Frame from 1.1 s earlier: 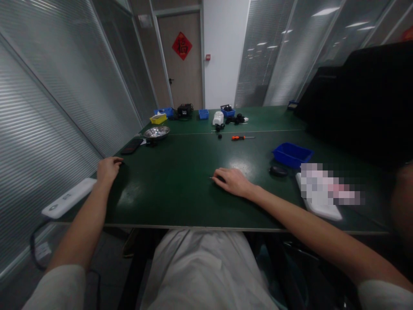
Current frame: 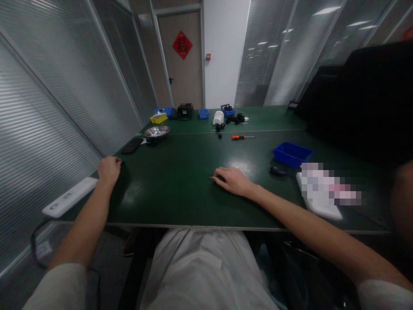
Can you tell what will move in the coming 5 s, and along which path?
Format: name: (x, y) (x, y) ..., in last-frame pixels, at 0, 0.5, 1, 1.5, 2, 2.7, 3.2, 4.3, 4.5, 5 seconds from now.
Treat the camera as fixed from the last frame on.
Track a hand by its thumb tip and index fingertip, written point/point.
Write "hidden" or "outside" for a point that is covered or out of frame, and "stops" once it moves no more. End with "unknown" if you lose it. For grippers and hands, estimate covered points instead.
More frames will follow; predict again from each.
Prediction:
small black cap: (120, 162) (122, 162) (205, 177) (206, 176) (208, 177) (209, 177) (210, 178) (208, 177) (209, 177) (178, 162)
left hand: (122, 162)/(120, 162) (123, 162)/(122, 162) (203, 178)/(205, 178) (207, 178)/(209, 174) (207, 179)/(209, 177) (207, 178)/(209, 176) (209, 181)/(210, 180) (206, 178)/(210, 174) (207, 180)/(210, 177) (177, 165)/(179, 160)

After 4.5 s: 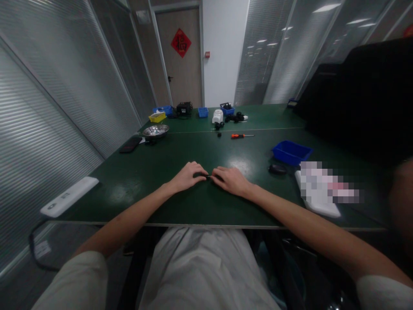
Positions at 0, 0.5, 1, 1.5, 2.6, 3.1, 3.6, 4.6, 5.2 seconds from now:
small black cap: (208, 177) (177, 162) (123, 162) (123, 161) (121, 161) (124, 161) (127, 161) (207, 177) (208, 175)
left hand: (206, 180)/(209, 176) (176, 164)/(178, 160) (123, 163)/(123, 163) stops

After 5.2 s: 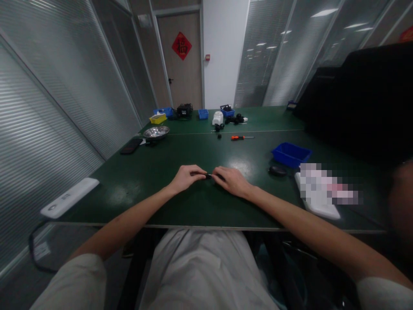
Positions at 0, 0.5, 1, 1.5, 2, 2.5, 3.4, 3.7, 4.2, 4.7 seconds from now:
small black cap: (208, 176) (209, 179) (206, 180) (209, 179) (190, 168) (125, 164) (121, 163) (123, 163) (191, 169) (206, 177)
left hand: (205, 177)/(208, 175) (208, 180)/(209, 179) (203, 174)/(204, 173) (207, 182)/(210, 178) (187, 169)/(191, 166) (125, 166)/(126, 163) (122, 164)/(123, 164) (121, 163)/(120, 164) (188, 169)/(190, 168) (204, 178)/(206, 174)

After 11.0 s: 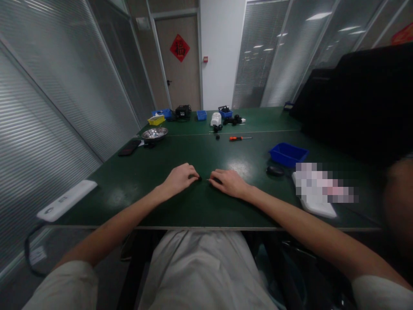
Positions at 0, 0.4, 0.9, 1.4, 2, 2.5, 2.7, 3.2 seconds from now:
left hand: (196, 178)/(198, 178) (203, 181)/(203, 179) (203, 180)/(205, 179) (203, 180)/(205, 178) (204, 182)/(206, 181) (204, 180)/(205, 178) (202, 176)/(202, 174) (205, 183)/(208, 179)

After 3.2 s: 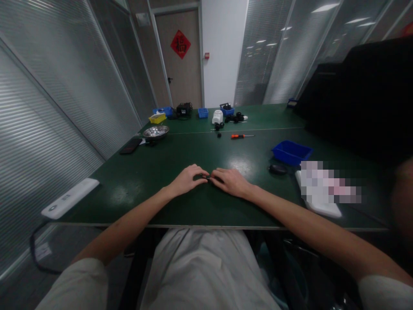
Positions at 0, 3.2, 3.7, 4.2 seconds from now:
small black cap: (208, 177) (118, 163) (117, 164) hidden
left hand: (207, 182)/(210, 177) (118, 165)/(119, 162) (117, 164)/(117, 162) unknown

